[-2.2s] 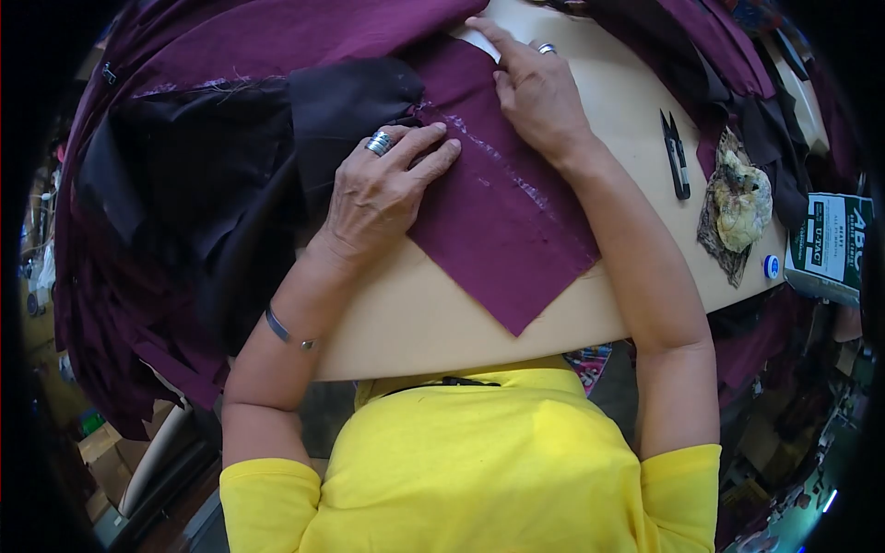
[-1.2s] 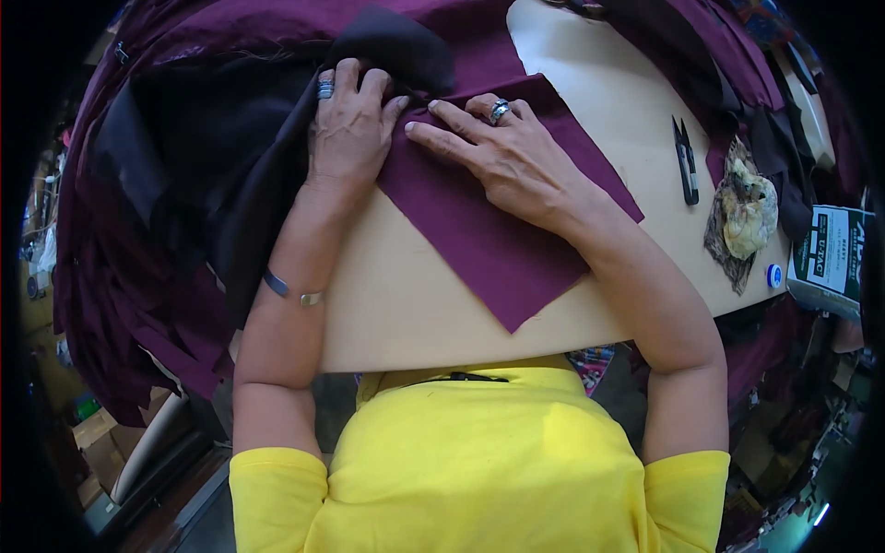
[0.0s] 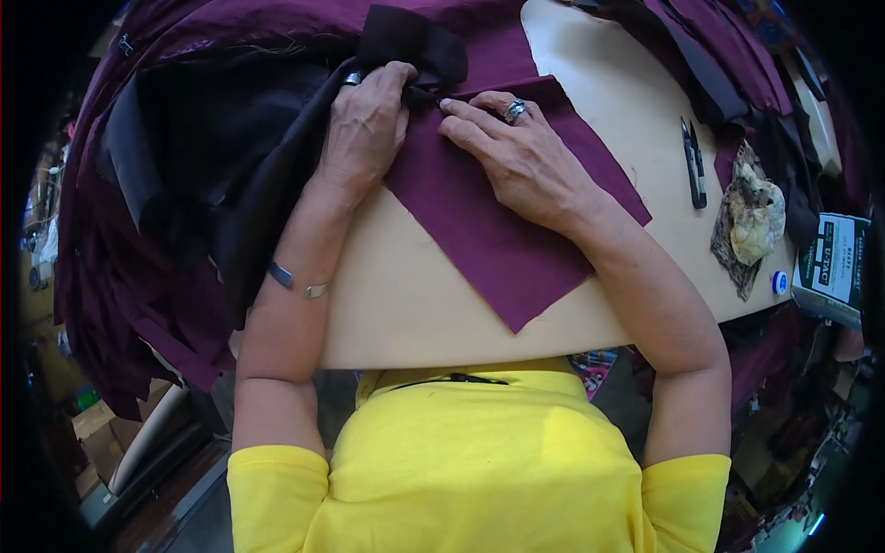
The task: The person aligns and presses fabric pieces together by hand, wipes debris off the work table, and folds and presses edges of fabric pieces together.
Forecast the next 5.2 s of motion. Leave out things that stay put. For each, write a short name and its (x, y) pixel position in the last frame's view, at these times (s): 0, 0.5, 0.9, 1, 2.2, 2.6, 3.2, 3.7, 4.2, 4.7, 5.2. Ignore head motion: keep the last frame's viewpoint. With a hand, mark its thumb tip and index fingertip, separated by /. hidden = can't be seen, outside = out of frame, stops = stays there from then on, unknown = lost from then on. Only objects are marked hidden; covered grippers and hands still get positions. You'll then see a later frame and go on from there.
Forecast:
maroon garment piece with black lining: (371, 88) (369, 85) (373, 82) (376, 82) (369, 79) (367, 80) (381, 79) (375, 79) (359, 79) (354, 85) (344, 119)
left hand: (400, 97)/(412, 72) (395, 65)/(411, 51) (397, 67)/(406, 52) (398, 69)/(405, 52) (440, 56)/(429, 47) (440, 52)/(433, 45) (448, 80)/(431, 47) (445, 74)/(430, 50) (440, 69)/(426, 49) (450, 84)/(425, 46) (446, 167)/(447, 111)
right hand: (490, 149)/(448, 126) (475, 149)/(448, 130) (471, 142)/(440, 120) (472, 143)/(441, 122) (479, 147)/(457, 118) (474, 146)/(446, 118) (508, 155)/(466, 124) (579, 287)/(554, 255) (521, 278)/(492, 267) (518, 290)/(487, 278) (546, 294)/(515, 266)

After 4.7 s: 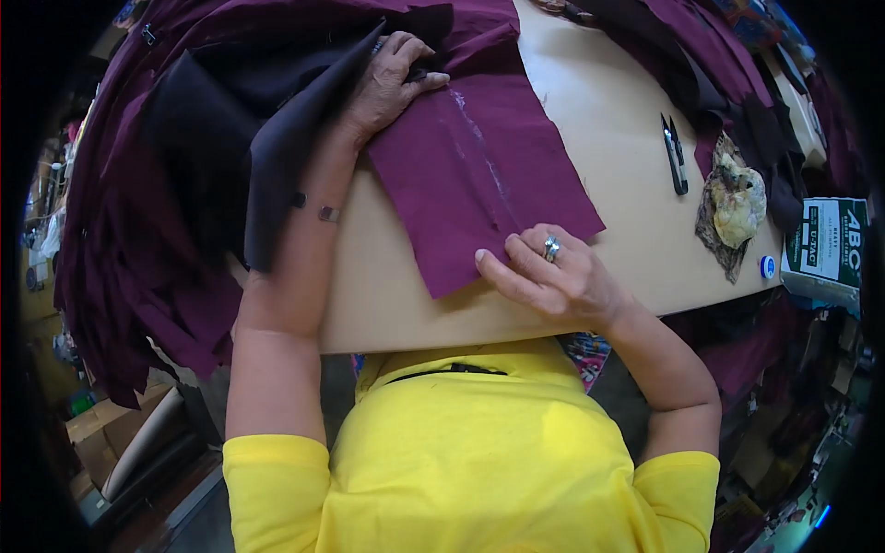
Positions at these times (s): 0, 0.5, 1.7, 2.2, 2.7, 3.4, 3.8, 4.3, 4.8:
maroon garment piece with black lining: (366, 83) (362, 105) (366, 117) (344, 124) (306, 169) (368, 74) (376, 107) (366, 136) (362, 149)
left hand: (449, 86)/(428, 53) (447, 157)/(448, 109) (437, 202)/(443, 133) (448, 191)/(455, 136) (532, 296)/(536, 258) (144, 48)/(178, 6) (457, 254)/(465, 214) (355, 264)/(382, 239) (390, 188)/(410, 158)
right hand: (515, 268)/(486, 253) (540, 240)/(513, 202) (534, 57)/(527, 31) (505, 113)/(508, 40) (198, 54)/outside (524, 172)/(528, 84) (600, 79)/(604, 21) (549, 76)/(550, 20) (536, 119)/(539, 48)

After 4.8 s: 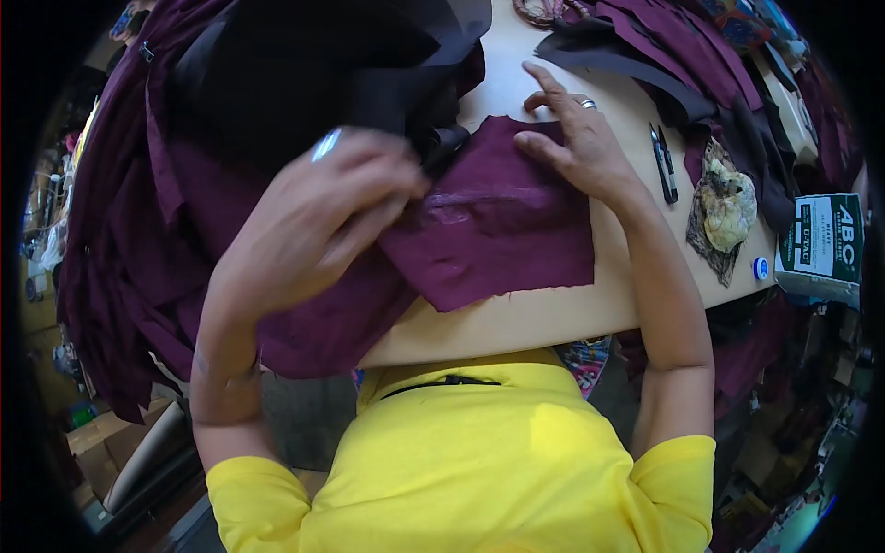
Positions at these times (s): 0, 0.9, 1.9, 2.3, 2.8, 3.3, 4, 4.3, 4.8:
maroon garment piece with black lining: (359, 173) (370, 155) (359, 155) (379, 159) (369, 156) (366, 157) (385, 164) stops
left hand: (388, 213)/(406, 184) (428, 235)/(416, 167) (404, 131)/(380, 92) (454, 229)/(476, 217) (427, 177)/(432, 153) (423, 175)/(425, 148) (465, 195)/(466, 174) (465, 195)/(464, 177) (462, 197)/(468, 193)
right hand: (527, 136)/(528, 67) (565, 165)/(559, 99) (528, 149)/(519, 94) (559, 174)/(546, 119) (559, 169)/(546, 122) stops

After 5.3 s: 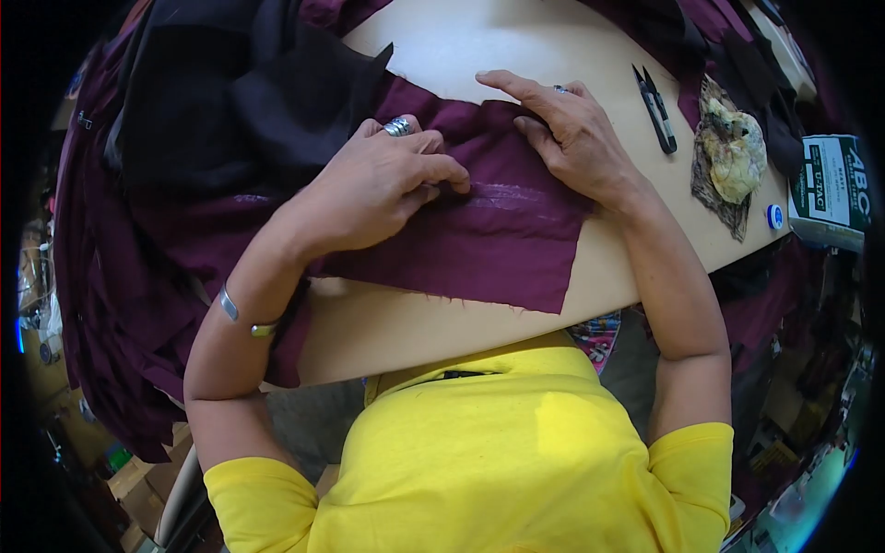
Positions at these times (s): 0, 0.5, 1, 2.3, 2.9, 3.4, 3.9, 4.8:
maroon garment piece with black lining: (332, 171) (329, 172) (333, 169) (343, 161) (336, 160) (340, 155) (336, 154) (333, 161)
left hand: (431, 195)/(440, 185) (476, 191)/(491, 185) (508, 195)/(525, 186) (535, 199)/(544, 200) (542, 210)/(583, 211) (454, 176)/(460, 172) (420, 173)/(436, 162) (388, 169)/(406, 160)
right hand: (520, 120)/(483, 76) (518, 109)/(483, 69) (526, 110)/(484, 71) (531, 121)/(494, 73) (529, 123)/(492, 78) (536, 108)/(494, 76) (538, 106)/(499, 74) (540, 106)/(503, 74)

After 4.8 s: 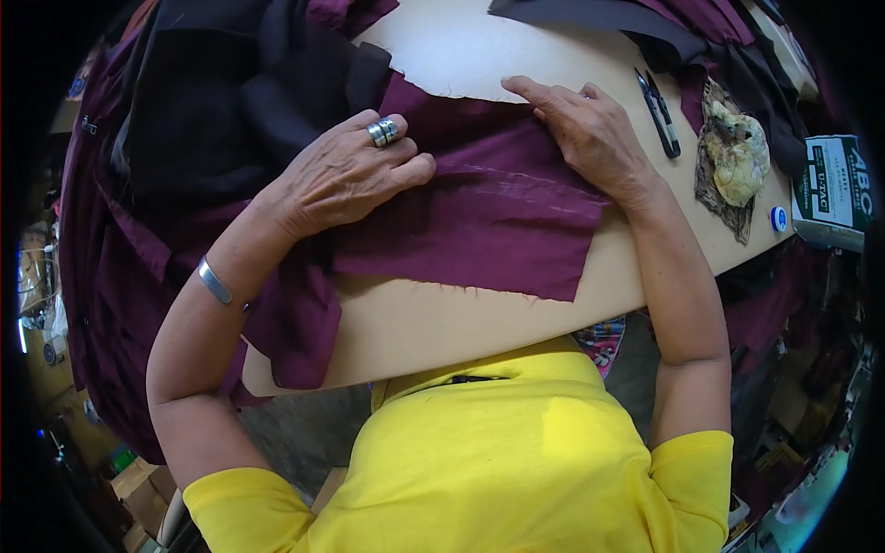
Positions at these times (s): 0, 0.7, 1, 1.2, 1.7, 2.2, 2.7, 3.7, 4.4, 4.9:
maroon garment piece with black lining: (339, 169) (326, 172) (325, 175) (323, 176) (320, 174) (316, 170) (324, 166) (329, 165) stops
left hand: (393, 176)/(411, 167) (372, 182)/(384, 173) (371, 183)/(383, 172) (364, 184)/(377, 172) (362, 175)/(371, 162) (464, 206)/(481, 186) (512, 218)/(552, 201) (512, 242)/(555, 219) (518, 272)/(571, 240) (504, 239)/(549, 210)
right hand: (544, 112)/(507, 80) (546, 108)/(508, 79) (543, 106)/(512, 77) (543, 106)/(513, 78) (549, 110)/(524, 79) (510, 108)/(477, 64) (538, 128)/(516, 69) (564, 138)/(541, 87) (560, 139)/(537, 100) (567, 136)/(540, 92)

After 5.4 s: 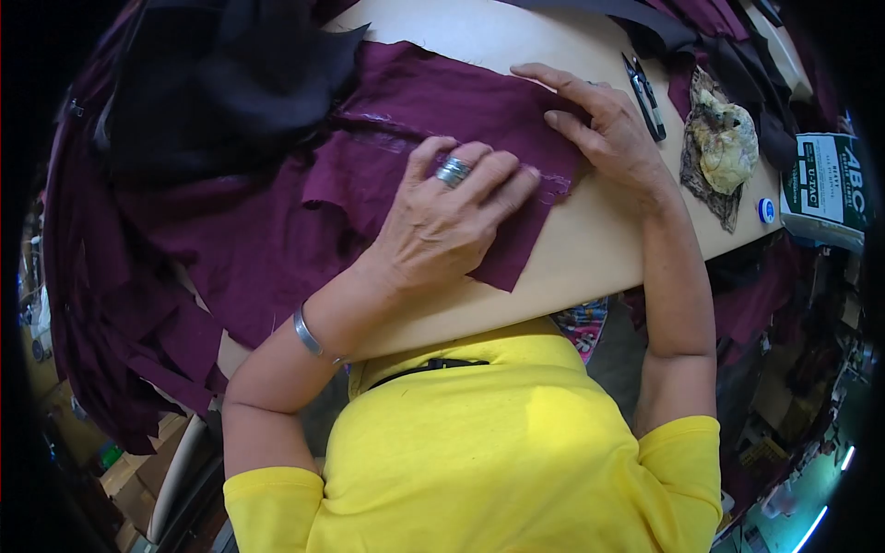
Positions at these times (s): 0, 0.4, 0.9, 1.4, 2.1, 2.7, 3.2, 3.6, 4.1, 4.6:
left hand: (487, 213)/(529, 177) (470, 211)/(511, 176) (479, 215)/(512, 177) (463, 197)/(498, 163) (475, 210)/(530, 180) (434, 205)/(487, 167) (425, 199)/(448, 162) (425, 195)/(454, 156) (422, 203)/(483, 168) (411, 200)/(453, 163)
right hand: (547, 112)/(519, 65) (539, 104)/(512, 54) (524, 143)/(514, 44) (530, 142)/(508, 47) (517, 98)/(480, 45) (517, 115)/(488, 43) (538, 158)/(499, 55) (482, 93)/(435, 26) stops

